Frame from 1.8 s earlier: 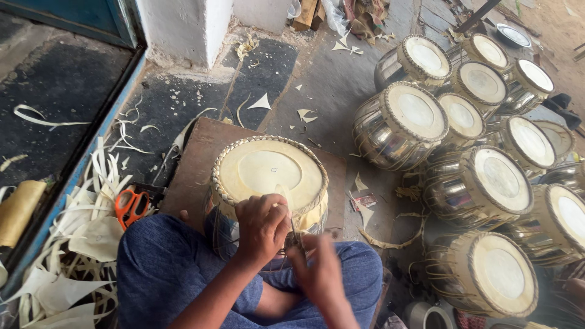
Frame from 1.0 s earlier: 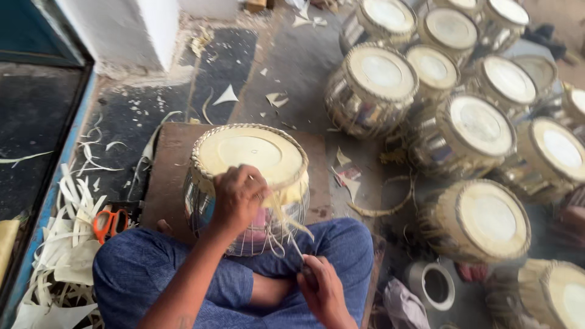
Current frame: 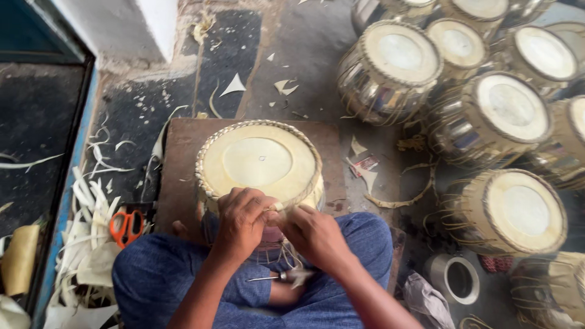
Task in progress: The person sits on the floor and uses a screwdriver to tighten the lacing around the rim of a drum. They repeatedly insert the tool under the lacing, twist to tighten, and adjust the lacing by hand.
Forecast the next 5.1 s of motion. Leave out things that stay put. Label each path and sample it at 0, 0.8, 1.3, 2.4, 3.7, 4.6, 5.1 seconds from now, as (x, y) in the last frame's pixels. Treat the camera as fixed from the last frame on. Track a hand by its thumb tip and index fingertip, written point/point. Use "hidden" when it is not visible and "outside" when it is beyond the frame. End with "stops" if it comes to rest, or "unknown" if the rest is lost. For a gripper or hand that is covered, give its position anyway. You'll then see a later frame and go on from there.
tabla drum with partly braided rim: (260, 171) (267, 168) (291, 173) (272, 174) (258, 171) (265, 188) (268, 182)
wooden-handled screwdriver (awl): (291, 276) (301, 275) (323, 299) (448, 201) (262, 187) (266, 185) (266, 185)
pale rawhide lacing strip: (282, 218) (296, 248) (296, 248) (296, 248) (296, 248) (273, 256) (289, 246)
left hand: (277, 215)/(275, 202) (279, 210)/(268, 196) (272, 229)/(269, 221) (279, 233)/(271, 233) (259, 209)/(258, 203) (272, 242)/(265, 230) (264, 249)/(272, 250)
right hand: (280, 224)/(294, 225) (311, 278)/(308, 268) (333, 317)/(335, 292) (494, 192)/(491, 173) (254, 155)/(250, 164) (279, 273)/(271, 273) (283, 280)/(285, 281)

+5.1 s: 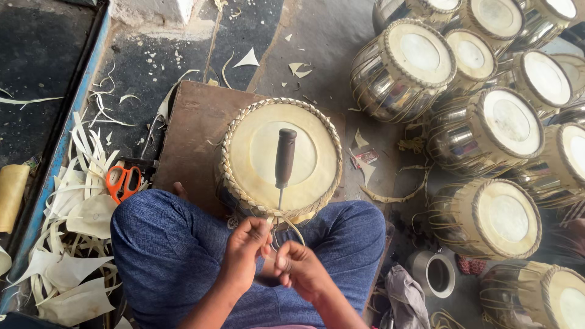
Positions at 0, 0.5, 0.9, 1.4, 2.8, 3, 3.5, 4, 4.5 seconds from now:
wooden-handled screwdriver (awl): (284, 163) (284, 163) (284, 163) (284, 163) (284, 163) (284, 163) (284, 163) (361, 104) (294, 255)
pale rawhide lacing strip: (288, 227) (268, 237) (268, 234) (269, 233) (272, 232) (269, 232) (272, 229) hidden hidden
left hand: (264, 226)/(271, 229) (276, 241)/(281, 231) (266, 226)/(265, 225) (271, 222)/(267, 223) (272, 221)/(268, 220) (273, 221)/(271, 224) (266, 222)/(255, 210) (273, 215)/(277, 215) (284, 219)/(286, 206)
right hand: (278, 259)/(279, 260) (283, 242)/(282, 232) (299, 230)/(302, 225) (287, 234)/(284, 224) (282, 223)/(283, 218) (281, 225)/(282, 220) (299, 210)/(307, 207) (386, 86)/(362, 86) (295, 269)/(283, 251)

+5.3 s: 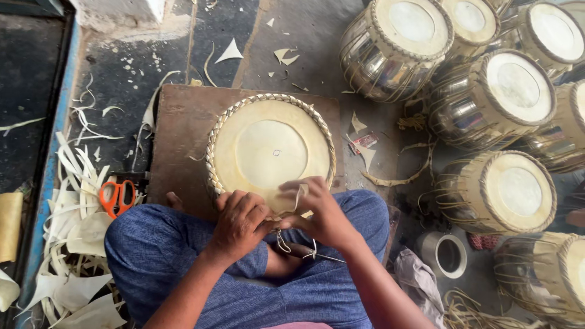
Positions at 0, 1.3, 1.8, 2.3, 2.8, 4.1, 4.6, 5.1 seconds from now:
tabla drum with partly braided rim: (271, 157) (268, 160) (267, 159) (268, 163) (268, 165) (266, 158) (264, 162) (250, 145)
wooden-handled screwdriver (awl): (303, 251) (303, 251) (303, 251) (303, 251) (303, 251) (484, 248) (364, 183) (286, 159)
pale rawhide lacing strip: (300, 195) (309, 227) (311, 226) (304, 221) hidden hidden (292, 202) (292, 202)
left hand: (277, 222)/(269, 215) (277, 234)/(266, 217) (277, 233)/(266, 218) (266, 227)/(265, 214) (265, 224)/(265, 211) (261, 209)/(258, 209) (272, 207)/(266, 204) (266, 198)/(263, 195)
right hand: (285, 226)/(285, 203) (283, 210)/(279, 206) (281, 214)/(279, 209) (280, 216)/(277, 213) (306, 209)/(313, 209) (508, 252)/(498, 241) (394, 159)/(400, 146) (308, 135)/(306, 129)

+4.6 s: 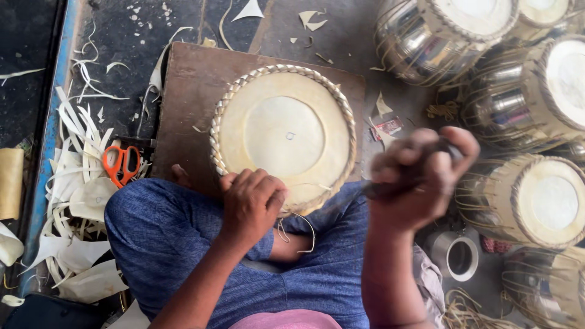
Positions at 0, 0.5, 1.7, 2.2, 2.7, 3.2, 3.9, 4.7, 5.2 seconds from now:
tabla drum with partly braided rim: (283, 142) (269, 121) (295, 149) (292, 150) (292, 150) (292, 150) (292, 150) (292, 150) (285, 146)
wooden-handled screwdriver (awl): (402, 180) (310, 141) (302, 155) (302, 155) (302, 155) (302, 155) (284, 143) (302, 150) (414, 29)
pale rawhide lacing strip: (306, 186) (306, 186) (287, 218) (285, 214) (273, 215) (270, 212) (266, 216) (278, 213) (288, 192)
left hand: (287, 190)/(280, 187) (281, 180)/(277, 177) (282, 216)/(277, 202) (274, 217)/(262, 209) (278, 229)/(285, 219) (279, 221)/(282, 212) (272, 211)/(273, 210) (274, 209)/(269, 199) (285, 207)/(295, 205)
right hand: (443, 155)/(452, 139) (342, 116)/(338, 108) (307, 228)/(318, 225) (293, 238)/(284, 245) (296, 249)/(301, 245) (311, 219)/(303, 213) (270, 114)/(271, 103) (293, 113)/(294, 100) (396, 41)/(399, 15)

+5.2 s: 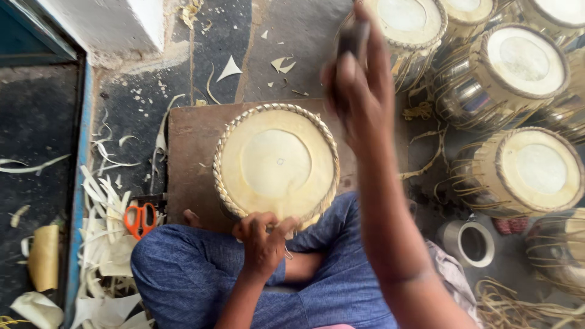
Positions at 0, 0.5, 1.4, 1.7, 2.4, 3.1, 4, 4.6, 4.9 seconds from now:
tabla drum with partly braided rim: (276, 168) (278, 163) (282, 164) (284, 169) (273, 160) (272, 154) (272, 156) (273, 163) (277, 165)
wooden-handled screwdriver (awl): (350, 64) (312, 250) (321, 254) (321, 254) (365, 187) (333, 170) (357, 238) (331, 253) (329, 260)
pale rawhide lacing strip: (289, 212) (293, 189) (315, 205) (295, 188) stops
left hand: (287, 228)/(295, 223) (289, 226)/(287, 213) (297, 222)/(288, 222) (287, 224)/(281, 215) (299, 224)/(300, 212) (300, 221)/(300, 209) (300, 219)/(297, 211) (299, 220)/(296, 216) (297, 221)/(295, 215)
right hand: (341, 74)/(340, 57) (313, 253)/(313, 247) (295, 202)/(295, 199) (338, 223)/(343, 224) (369, 179)/(398, 161) (317, 185)/(349, 152) (350, 258)/(337, 228) (323, 255)/(322, 225) (328, 264)/(332, 232)

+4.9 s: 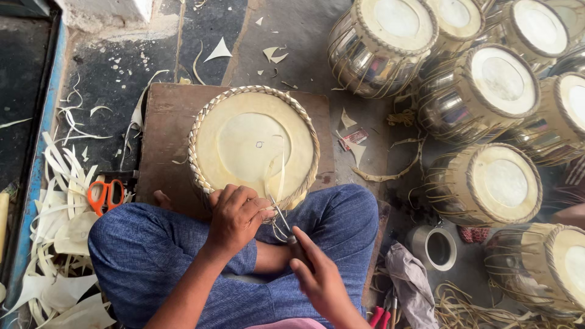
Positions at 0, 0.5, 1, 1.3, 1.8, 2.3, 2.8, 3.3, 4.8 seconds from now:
pale rawhide lacing strip: (269, 178) (263, 184) (280, 211) (281, 211) (261, 199) (263, 203) (263, 200) (263, 199) (267, 198)
left hand: (270, 212)/(269, 206) (267, 167)/(263, 162) (276, 214)/(275, 208) (291, 224)/(288, 229) (259, 195)/(252, 197) (259, 194)/(254, 196) (260, 195)/(255, 198) (265, 195)/(258, 197) (268, 195)/(262, 199)
right hand: (299, 258)/(306, 225) (289, 259)/(293, 230) (296, 219)/(291, 222) (298, 230)/(300, 228) (280, 255)/(279, 227) stops

